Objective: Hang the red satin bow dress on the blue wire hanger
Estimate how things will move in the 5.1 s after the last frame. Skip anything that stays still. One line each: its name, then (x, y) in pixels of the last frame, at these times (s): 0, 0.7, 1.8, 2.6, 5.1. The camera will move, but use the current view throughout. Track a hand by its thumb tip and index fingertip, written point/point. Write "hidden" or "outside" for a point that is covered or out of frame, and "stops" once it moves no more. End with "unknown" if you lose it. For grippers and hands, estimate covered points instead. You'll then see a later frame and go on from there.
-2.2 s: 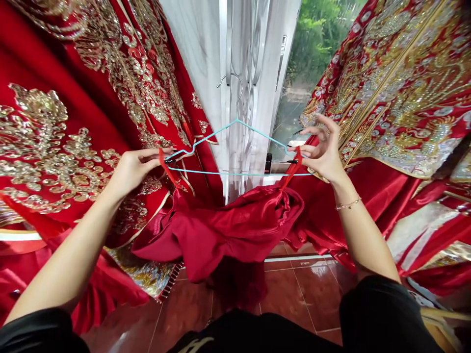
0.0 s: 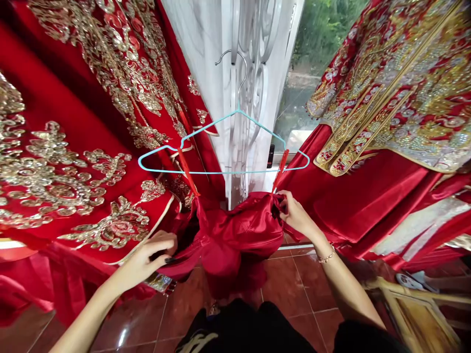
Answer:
red satin bow dress: (230, 240) (228, 244) (232, 245) (233, 234) (235, 220)
left hand: (169, 251)/(164, 261) (154, 221)/(151, 213) (152, 200)/(113, 187) (153, 163)/(121, 145) (176, 126)/(149, 132)
right hand: (279, 212)/(278, 195) (295, 204)/(290, 200) (304, 197)/(350, 178) (294, 168)/(313, 119) (296, 135)/(310, 147)

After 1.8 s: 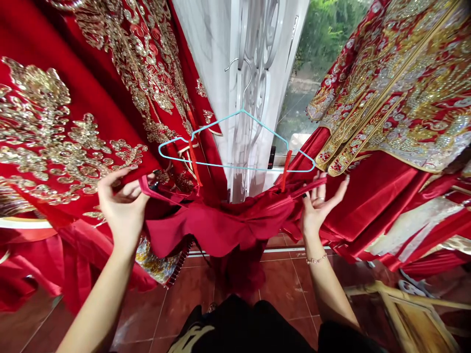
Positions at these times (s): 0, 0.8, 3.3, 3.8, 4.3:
red satin bow dress: (234, 231) (235, 223) (237, 211) (233, 207) (229, 210)
left hand: (162, 189)/(129, 174) (165, 155)/(138, 139) (186, 123)/(161, 129) unknown
right hand: (301, 192)/(344, 175) (292, 164)/(310, 120) (295, 133)/(308, 145) (291, 144)/(290, 147) (284, 148)/(295, 155)

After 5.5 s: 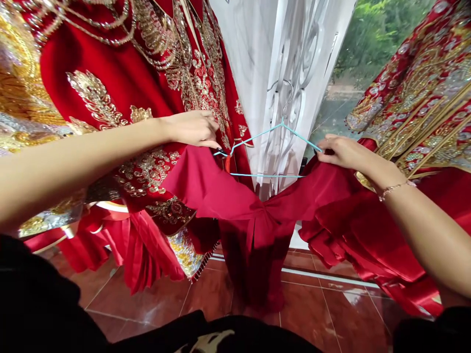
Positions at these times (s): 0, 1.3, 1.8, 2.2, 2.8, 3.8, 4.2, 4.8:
red satin bow dress: (258, 216) (280, 225) (271, 239) (274, 241) (287, 232) (284, 222) (282, 224) (284, 227)
blue wire hanger: (278, 154) (291, 134) (288, 147) (301, 150) (294, 157) (294, 154) (294, 155) (298, 155)
right hand: (316, 156)/(328, 159) (335, 127)/(325, 127) (345, 142)/(324, 133) (364, 149)/(347, 139) (337, 148)/(325, 145) (345, 165)/(352, 173) (346, 147)/(350, 161) (334, 174)/(348, 143)

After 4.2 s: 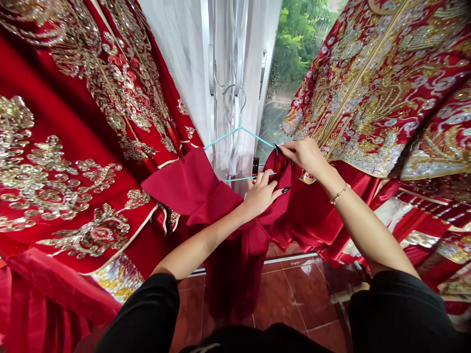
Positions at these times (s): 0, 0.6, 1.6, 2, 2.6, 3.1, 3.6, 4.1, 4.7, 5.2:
red satin bow dress: (234, 224) (232, 227) (236, 217) (231, 216) (238, 227) (247, 240) (249, 247) (249, 246) (234, 243) (242, 255)
blue wire hanger: (238, 157) (237, 155) (238, 156) (239, 155) (255, 152) (267, 149) (270, 149) (270, 151) (243, 158) (243, 158)
left hand: (283, 191)/(278, 189) (215, 178)/(209, 183) (200, 153)/(181, 160) (178, 141)/(172, 155) unknown
right hand: (276, 149)/(282, 160) (272, 172)/(279, 145) (297, 163)/(296, 163) (299, 172)/(298, 170) (308, 185)/(306, 166) (297, 188)/(294, 180) (279, 190)/(280, 176) (276, 189)/(277, 178) (274, 189)/(273, 177) (286, 203)/(303, 179)

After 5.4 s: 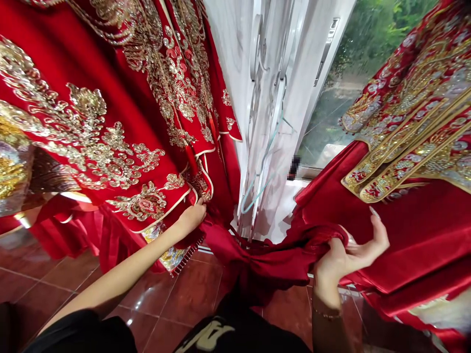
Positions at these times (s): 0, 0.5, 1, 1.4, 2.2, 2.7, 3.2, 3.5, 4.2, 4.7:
red satin bow dress: (258, 263) (261, 273) (258, 274) (261, 277) (254, 268) (259, 274) (259, 278) (258, 283) (268, 274) (272, 279)
left hand: (204, 210)/(207, 213) (216, 216)/(214, 216) (221, 221)/(220, 219) (240, 238)/(249, 235) (280, 250)/(274, 238) (271, 243)/(259, 250) (271, 244)/(262, 250) (274, 253)/(271, 256) (218, 235)/(235, 215) (249, 176)/(251, 180)
right hand: (333, 234)/(370, 216) (327, 243)/(350, 229) (323, 241)/(344, 228) (316, 238)/(333, 219) (283, 247)/(287, 224) (291, 244)/(301, 232) (295, 255)/(284, 242) (271, 244)/(268, 250) (367, 246)/(370, 225) (365, 248)/(382, 231)

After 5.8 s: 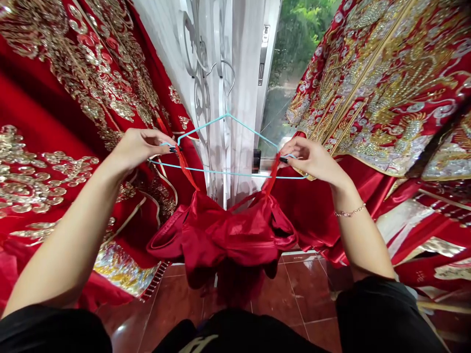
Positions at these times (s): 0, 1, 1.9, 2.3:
red satin bow dress: (230, 237) (225, 241) (226, 249) (223, 246)
left hand: (174, 148)/(177, 144) (166, 222)/(168, 222) (158, 224)/(160, 221) (140, 222)/(133, 212)
right hand: (281, 162)/(282, 154) (291, 221)/(291, 221) (296, 219)/(297, 204) (294, 216)/(313, 203)

